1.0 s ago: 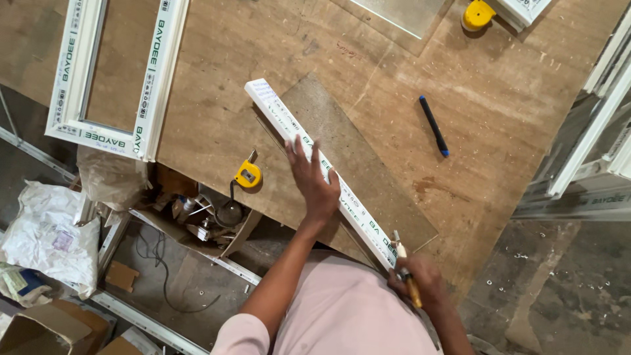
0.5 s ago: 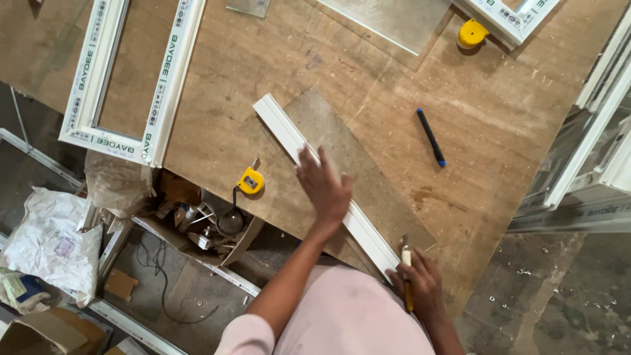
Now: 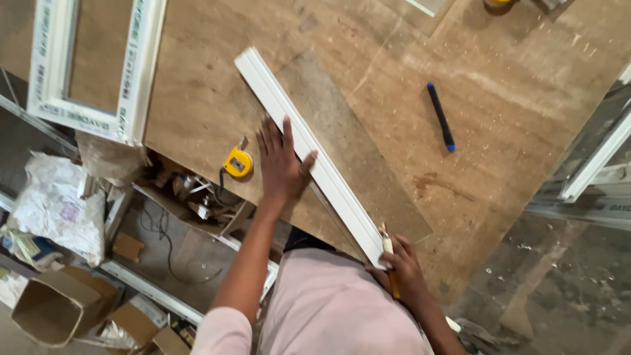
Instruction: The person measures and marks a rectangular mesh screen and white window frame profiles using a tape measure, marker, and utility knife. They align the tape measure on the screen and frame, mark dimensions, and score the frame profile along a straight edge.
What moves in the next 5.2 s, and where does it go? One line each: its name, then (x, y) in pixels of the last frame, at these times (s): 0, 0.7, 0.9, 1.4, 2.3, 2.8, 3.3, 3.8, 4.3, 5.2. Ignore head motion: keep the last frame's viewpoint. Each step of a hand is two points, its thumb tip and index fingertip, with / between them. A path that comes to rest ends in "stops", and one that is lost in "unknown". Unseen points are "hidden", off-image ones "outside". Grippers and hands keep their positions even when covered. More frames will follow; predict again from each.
white window frame profile strip: (313, 160) (314, 143) (314, 145) (308, 134) (306, 132) (308, 135) (304, 135) stops
yellow-handled cutter: (390, 260) (391, 252) (389, 251) (389, 253) (389, 255) (403, 259) (398, 259) stops
left hand: (317, 154)/(284, 117) (315, 136)/(283, 105) (314, 134)/(282, 102) (316, 134)/(284, 101) (322, 142)/(283, 105) (321, 143)/(282, 106) (336, 171)/(303, 119) (334, 190)/(301, 122) stops
right hand: (367, 268)/(382, 257) (374, 257)/(383, 250) (372, 256)/(382, 250) (375, 254)/(380, 249) (377, 256)/(383, 251) (386, 255)/(395, 255) (383, 257)/(389, 253) stops

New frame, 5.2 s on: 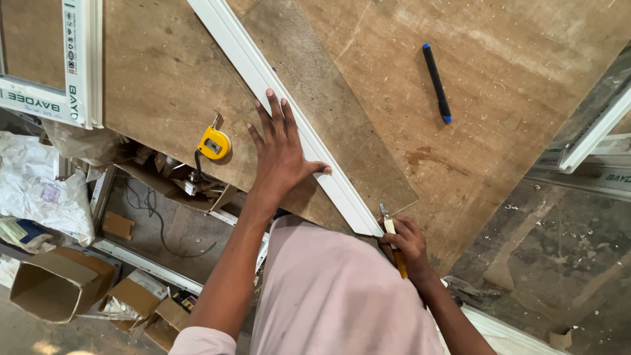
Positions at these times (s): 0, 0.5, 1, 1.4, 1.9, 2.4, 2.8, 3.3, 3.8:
yellow-handled cutter: (394, 241) (394, 240) (396, 241) (396, 241) (409, 241) (379, 217) (373, 215) (334, 145) (273, 49)
left hand: (330, 173)/(280, 99) (331, 173)/(280, 99) (332, 173)/(282, 99) (332, 172)/(283, 99) (333, 173)/(284, 101) (335, 170)/(281, 100) (334, 169)/(283, 99) (334, 160)/(286, 94) (329, 165)/(290, 96)
right hand: (378, 240)/(384, 238) (378, 239)/(385, 237) (380, 239)/(386, 237) (381, 239)/(387, 238) (391, 244)/(390, 222) (367, 221)/(368, 196) (367, 219)/(365, 196) (325, 145)/(325, 125) (262, 47)/(266, 29)

